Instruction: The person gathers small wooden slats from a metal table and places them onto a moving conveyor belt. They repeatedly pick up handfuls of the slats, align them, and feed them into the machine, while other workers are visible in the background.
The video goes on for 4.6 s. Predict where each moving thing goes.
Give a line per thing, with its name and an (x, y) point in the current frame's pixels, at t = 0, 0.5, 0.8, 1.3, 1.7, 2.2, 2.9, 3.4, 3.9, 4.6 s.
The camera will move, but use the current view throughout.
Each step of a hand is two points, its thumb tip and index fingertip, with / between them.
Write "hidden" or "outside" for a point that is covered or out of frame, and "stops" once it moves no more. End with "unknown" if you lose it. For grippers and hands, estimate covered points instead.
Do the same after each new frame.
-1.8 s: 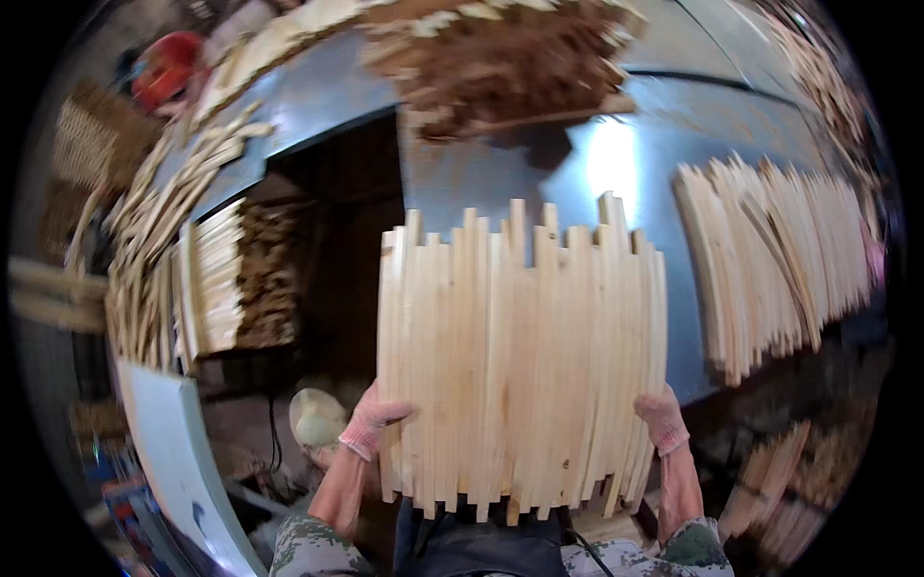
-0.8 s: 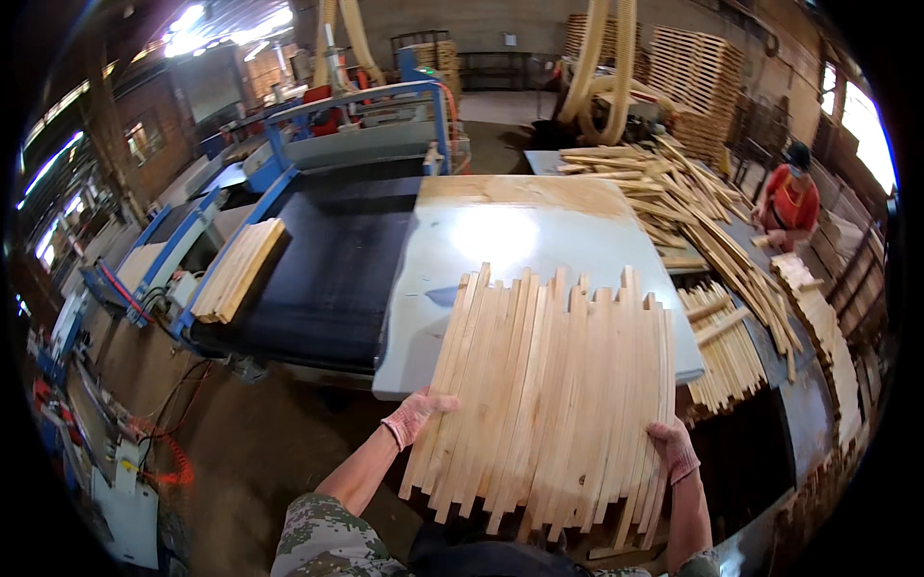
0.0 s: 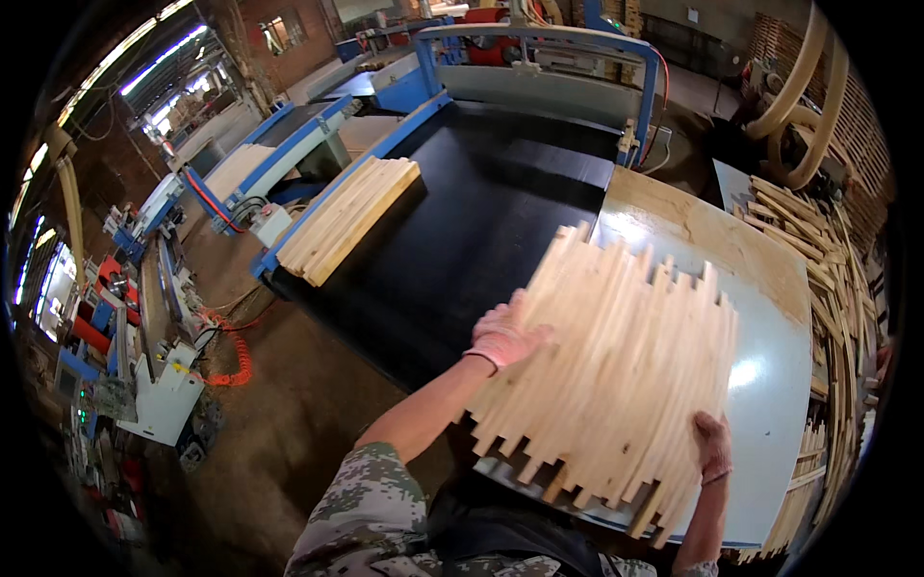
bundle of pale wooden slats: (609, 372) (441, 249) (448, 233) (472, 271) (558, 326) hidden hidden hidden hidden hidden
left hand: (553, 334)/(518, 296) (403, 259)/(376, 239) (392, 252)/(374, 234) (420, 247)/(422, 228) (587, 474)/(601, 476) outside outside unknown
right hand: (703, 420)/(705, 401) (530, 299)/(544, 287) (510, 283)/(531, 287) (484, 344)/(506, 330) (542, 530)/(547, 510) outside outside unknown

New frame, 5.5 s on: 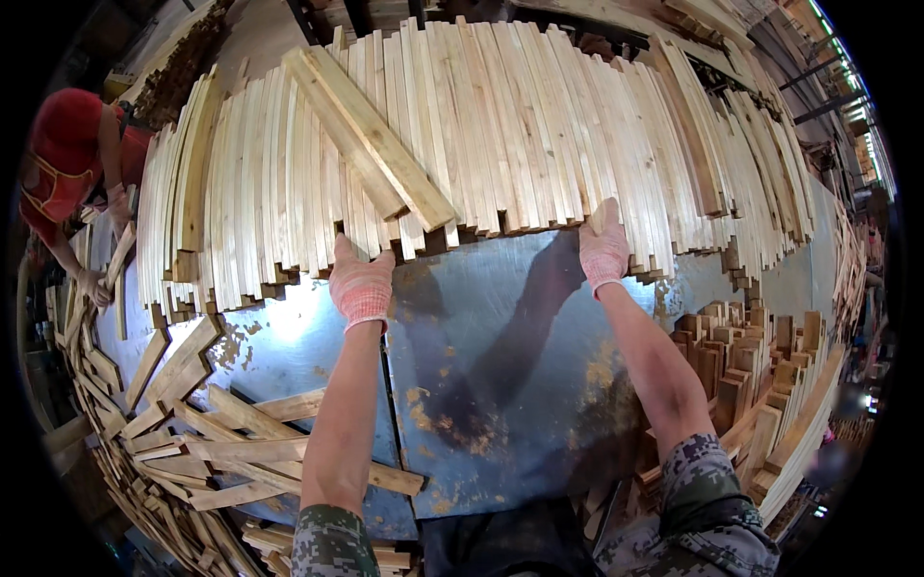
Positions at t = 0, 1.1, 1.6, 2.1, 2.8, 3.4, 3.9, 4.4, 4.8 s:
bundle of pale wooden slats: (465, 127) (500, 384) (508, 405) (490, 388) stops
pair of long yellowish slats: (367, 137) (367, 137) (363, 342) (412, 313) (429, 311) (441, 323) (522, 435) (519, 450) (518, 442)
left hand: (385, 253)/(338, 237) (411, 501)/(379, 488) (396, 464)/(341, 448) (450, 434)/(419, 419) (463, 433)/(428, 418) (469, 436)/(440, 421) (542, 503)/(509, 470) (546, 522)/(509, 490) (554, 523)/(527, 499)
right hand: (586, 226)/(613, 198) (582, 470)/(619, 444) (588, 467)/(623, 436) (587, 431)/(620, 403) (582, 432)/(616, 401) (579, 454)/(603, 424) (537, 547)/(530, 513) (557, 538)/(538, 523) (539, 555)/(548, 515)

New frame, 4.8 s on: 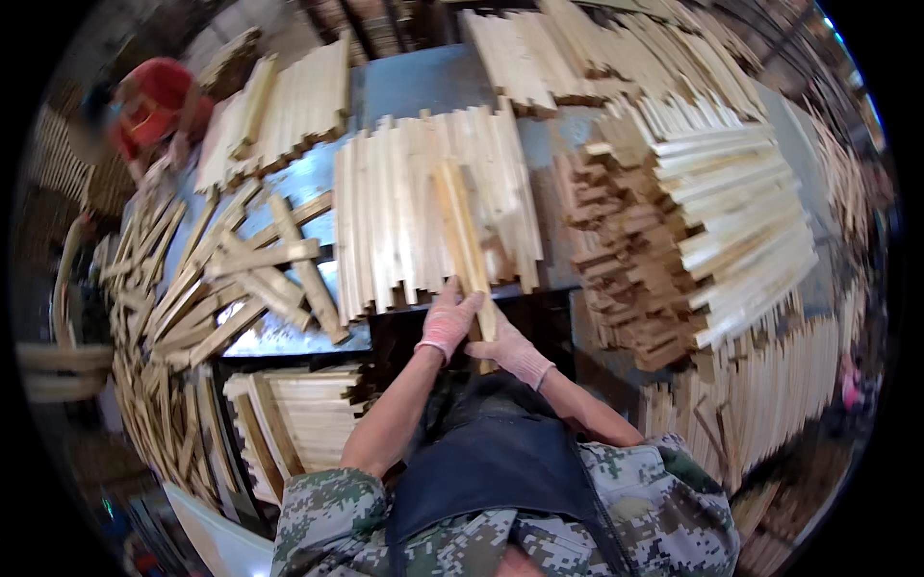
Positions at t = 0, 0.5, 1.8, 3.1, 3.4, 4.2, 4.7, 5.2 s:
bundle of pale wooden slats: (433, 205) (433, 205) (433, 205) (437, 206) (428, 212) (447, 228) (422, 253) (333, 393)
pair of long yellowish slats: (466, 260) (358, 310) (270, 432) hidden hidden hidden hidden (265, 460)
left hand: (483, 293)/(462, 280) (392, 331)/(377, 327) (294, 467)/(267, 462) (350, 265)/(338, 257) (338, 257)/(331, 242) (363, 263)/(366, 260) (342, 300)/(346, 288) (319, 485)/(298, 458)
right hand: (474, 341)/(483, 300) (439, 399)/(427, 339) (488, 362)/(485, 330) (538, 221)/(555, 201) (532, 202)/(545, 184) (534, 246)/(534, 239) (543, 276)/(533, 267) (466, 302)/(446, 290)

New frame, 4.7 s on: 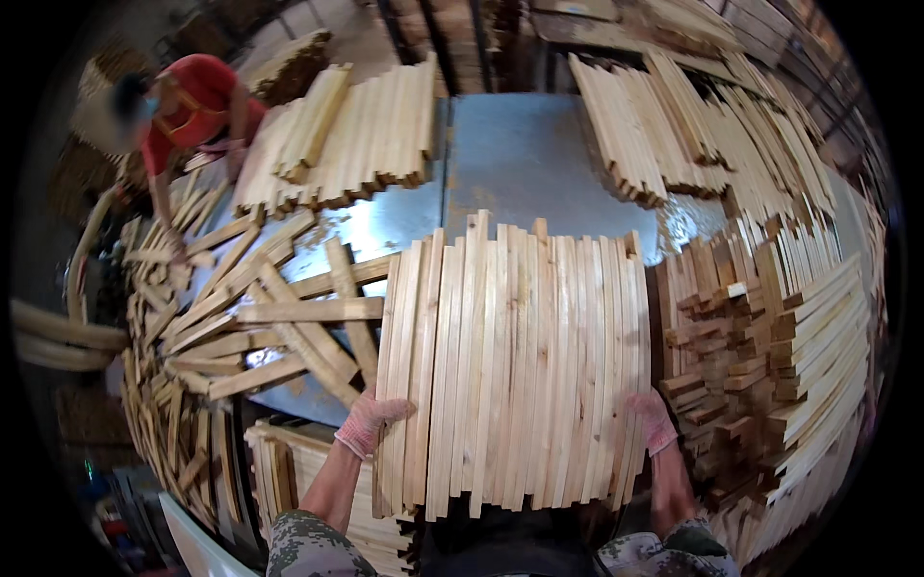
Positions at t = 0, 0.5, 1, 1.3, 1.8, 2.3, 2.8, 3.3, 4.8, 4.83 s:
bundle of pale wooden slats: (513, 368) (395, 528) outside outside outside outside stops
left hand: (409, 406)/(409, 381) outside/(336, 555) outside outside outside outside outside outside unknown
right hand: (634, 402)/(620, 384) (566, 446)/(536, 417) outside/(362, 570) outside outside outside outside outside outside outside

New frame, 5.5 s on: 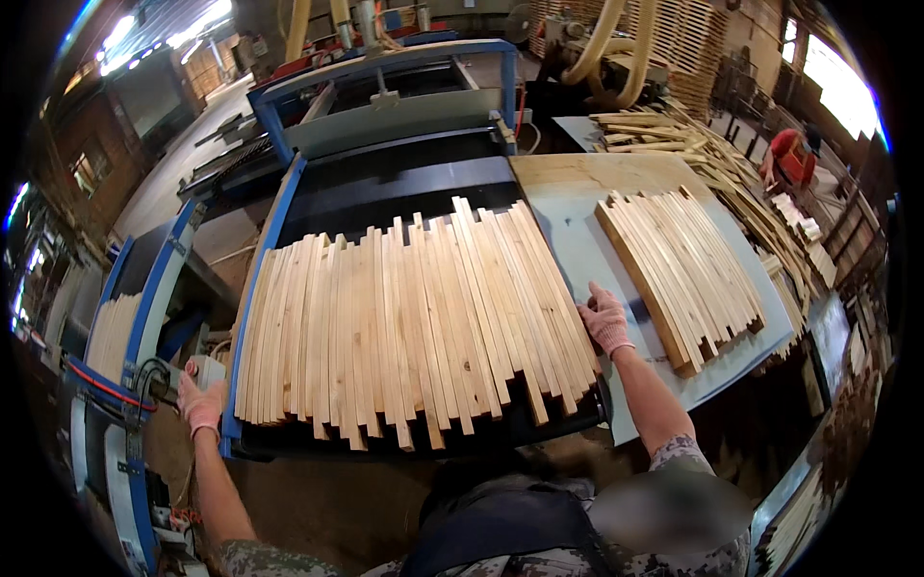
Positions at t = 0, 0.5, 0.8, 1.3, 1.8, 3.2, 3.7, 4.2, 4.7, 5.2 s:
bundle of pale wooden slats: (681, 274) (681, 274) (681, 274) (681, 274) (681, 274) (681, 274) (681, 274) (681, 274) (681, 274) (650, 286)
left hand: (214, 384)/(181, 371) (380, 480)/(392, 483) (419, 530)/(415, 536) (412, 506)/(410, 514) (428, 514)/(425, 524) (439, 509)/(435, 521) (424, 503)/(422, 517) (397, 462)/(422, 461) (578, 405)/(567, 364) (584, 404)/(560, 359)
right hand: (579, 308)/(592, 285) (581, 306)/(591, 288) (580, 306)/(591, 290) (582, 303)/(592, 287) (583, 302)/(593, 286) (592, 295)/(600, 280) (587, 298)/(597, 282) (609, 276)/(632, 247) (706, 274)/(727, 264) (704, 256)/(708, 274)

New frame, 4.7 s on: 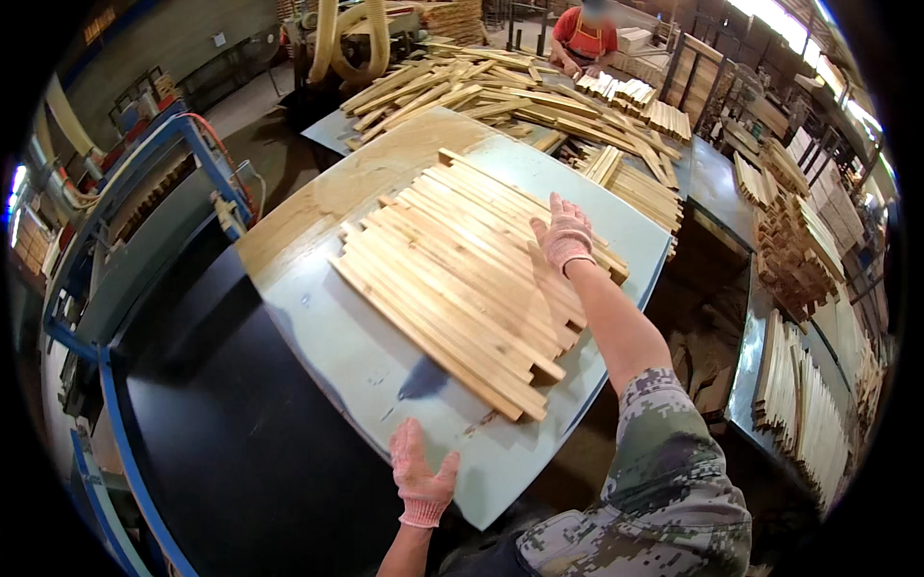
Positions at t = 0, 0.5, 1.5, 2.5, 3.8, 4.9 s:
bundle of pale wooden slats: (469, 274) (480, 264) (341, 440) (238, 464) hidden hidden
left hand: (455, 456)/(417, 426) (462, 450)/(408, 422) (338, 522)/(284, 507) (286, 548)/(303, 533) (638, 379)/(634, 384) (715, 364)/(707, 371)
right hand: (535, 221)/(558, 194) (525, 202)/(541, 215) (426, 390)/(440, 379) (411, 549)/(408, 545) (699, 464)/(693, 470) (788, 394)/(794, 384)

